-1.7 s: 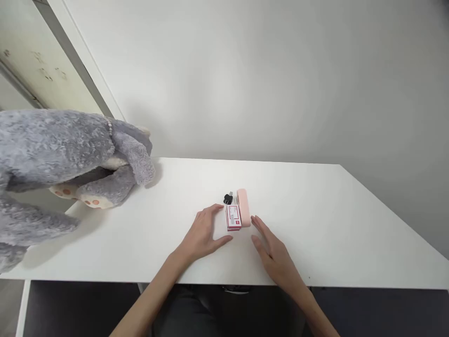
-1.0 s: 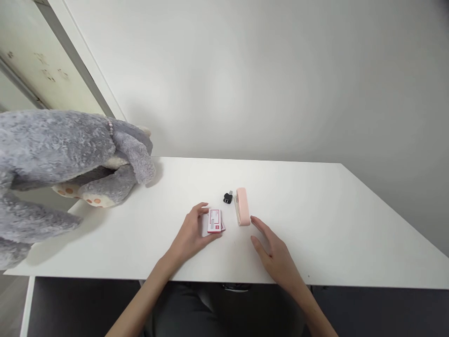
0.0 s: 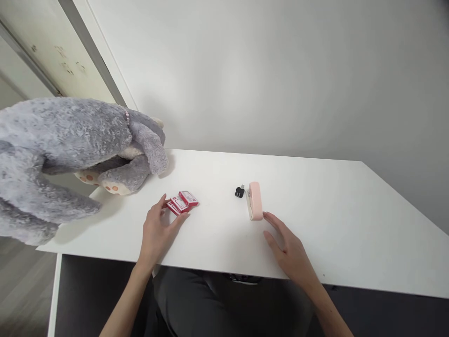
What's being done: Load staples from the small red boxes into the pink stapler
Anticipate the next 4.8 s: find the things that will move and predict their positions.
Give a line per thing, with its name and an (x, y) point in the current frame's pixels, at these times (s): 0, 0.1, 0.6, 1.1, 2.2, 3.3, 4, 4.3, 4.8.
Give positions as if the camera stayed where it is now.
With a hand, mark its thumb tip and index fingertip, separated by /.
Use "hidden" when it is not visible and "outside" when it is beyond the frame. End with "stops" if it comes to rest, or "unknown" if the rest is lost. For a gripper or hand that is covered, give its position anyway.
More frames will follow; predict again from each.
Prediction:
small red and white staple box: (188, 198) (193, 196) (196, 193) stops
black binder clips: (239, 192) (239, 192) (239, 192) (239, 192) (228, 183) (196, 183) stops
pink stapler: (255, 200) (255, 200) (255, 200) (255, 200) (255, 200) (255, 200) (244, 196) (238, 200) (236, 205)
left hand: (186, 212)/(167, 195) (185, 211)/(163, 194) (182, 211)/(171, 196) (203, 207)/(205, 191) (226, 201)/(236, 186) (224, 210)/(231, 201) (222, 213)/(224, 208) (217, 206)/(216, 198) (229, 210)/(224, 211)
right hand: (268, 232)/(266, 214) (267, 232)/(266, 215) (268, 232)/(265, 215) (267, 231)/(265, 215) (268, 231)/(265, 214) (268, 231)/(265, 214) (240, 204)/(241, 191) (236, 206)/(234, 198) (234, 210)/(234, 203)

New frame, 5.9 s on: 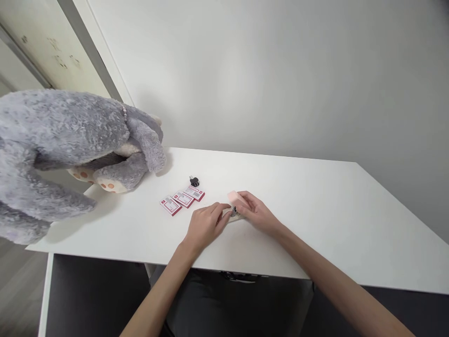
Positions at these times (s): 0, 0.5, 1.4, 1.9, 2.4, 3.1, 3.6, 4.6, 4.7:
pink stapler: (238, 204) (237, 205) (236, 206) (238, 201) (240, 197) (233, 191) (208, 176) stops
left hand: (228, 212)/(228, 211) (226, 215)/(230, 217) (218, 214)/(221, 213) (217, 213)/(219, 212) (216, 213)/(218, 212) (218, 213)/(219, 212) (211, 207)/(213, 205) (216, 203)/(213, 200) (213, 200)/(210, 198)
right hand: (236, 206)/(231, 200) (236, 209)/(230, 201) (236, 210)/(229, 201) (237, 203)/(235, 194) (238, 200)/(238, 187) (237, 196)/(235, 177) (210, 180)/(215, 164) (217, 211)/(219, 205) (219, 208)/(221, 203)

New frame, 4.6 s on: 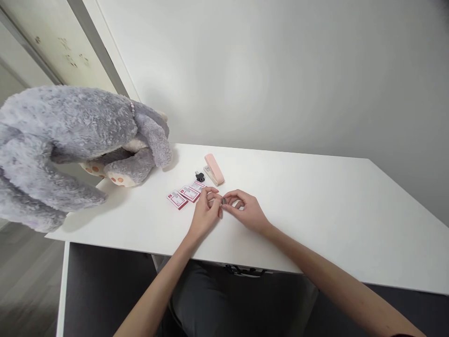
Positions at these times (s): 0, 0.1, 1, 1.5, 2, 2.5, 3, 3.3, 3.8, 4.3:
small red and white staple box: (199, 187) (199, 187) (222, 191) (225, 195) (220, 196) (218, 195) (214, 195) (217, 201) stops
left hand: (221, 197)/(218, 194) (218, 194)/(216, 192) (226, 200)/(216, 182) (230, 206)/(216, 184) (221, 194)/(210, 189) (215, 189)/(212, 189) (212, 186)/(213, 193) (223, 193)/(221, 195) (220, 191)/(220, 195) (219, 191)/(221, 195)
right hand: (222, 205)/(224, 199) (224, 202)/(226, 197) (229, 198)/(230, 193) (232, 201)/(232, 196) (236, 198)/(234, 194) (238, 192)/(237, 188) (237, 193)/(237, 189) (229, 200)/(231, 194) (229, 199)/(228, 196) (232, 192)/(227, 191)

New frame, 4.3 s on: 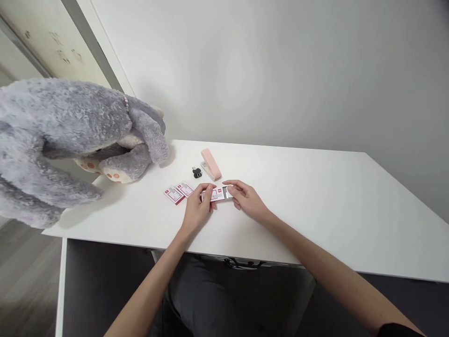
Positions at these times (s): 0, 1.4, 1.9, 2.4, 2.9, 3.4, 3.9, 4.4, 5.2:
small red and white staple box: (215, 195) (217, 192) (200, 183) (194, 183) stops
left hand: (215, 186)/(217, 189) (222, 198)/(212, 182) (207, 189)/(196, 175) (201, 186)/(191, 175) (209, 201)/(210, 189) (215, 210)/(199, 217) (213, 212)/(198, 218) (215, 211)/(200, 219) (216, 213)/(202, 221)
right hand: (228, 186)/(223, 186) (222, 191)/(222, 198) (225, 186)/(222, 190) (222, 190)/(221, 193) (222, 191)/(221, 193) (226, 188)/(224, 193) (223, 191)/(222, 197) (221, 197)/(224, 202) (223, 201)/(227, 207)

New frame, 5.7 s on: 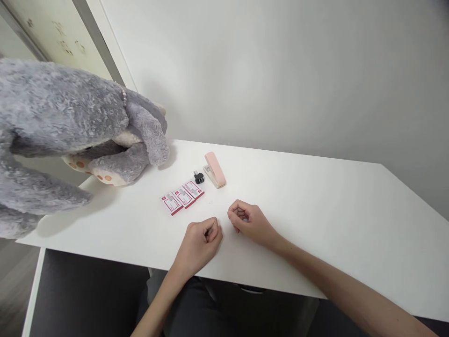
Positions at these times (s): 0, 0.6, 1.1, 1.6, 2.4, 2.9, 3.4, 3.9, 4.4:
pink stapler: (215, 169) (215, 169) (215, 169) (215, 169) (215, 169) (215, 169) (211, 172) (223, 174) (239, 196)
right hand: (229, 215)/(233, 221) (228, 216)/(234, 222) (228, 215)/(233, 222) (226, 216)/(231, 222) (224, 214)/(229, 221) (225, 206)/(226, 212) (213, 186)/(222, 170) (222, 178)/(225, 172) (242, 201)/(236, 193)

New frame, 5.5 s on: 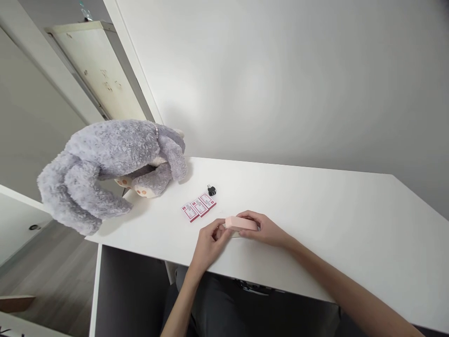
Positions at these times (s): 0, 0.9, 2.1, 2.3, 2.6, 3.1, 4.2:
pink stapler: (241, 225) (243, 223) (244, 223) (245, 220) (248, 217) (251, 211) (249, 206)
left hand: (232, 229)/(232, 225) (233, 230)/(229, 235) (237, 234)/(237, 227) (237, 233)/(236, 227) (233, 230)/(233, 227) (229, 230)/(231, 222) (218, 223)/(213, 208)
right hand: (240, 233)/(235, 221) (241, 229)/(235, 222) (245, 230)/(236, 219) (247, 226)/(241, 217) (254, 214)/(252, 211) (266, 205)/(262, 198) (268, 212)/(265, 201)

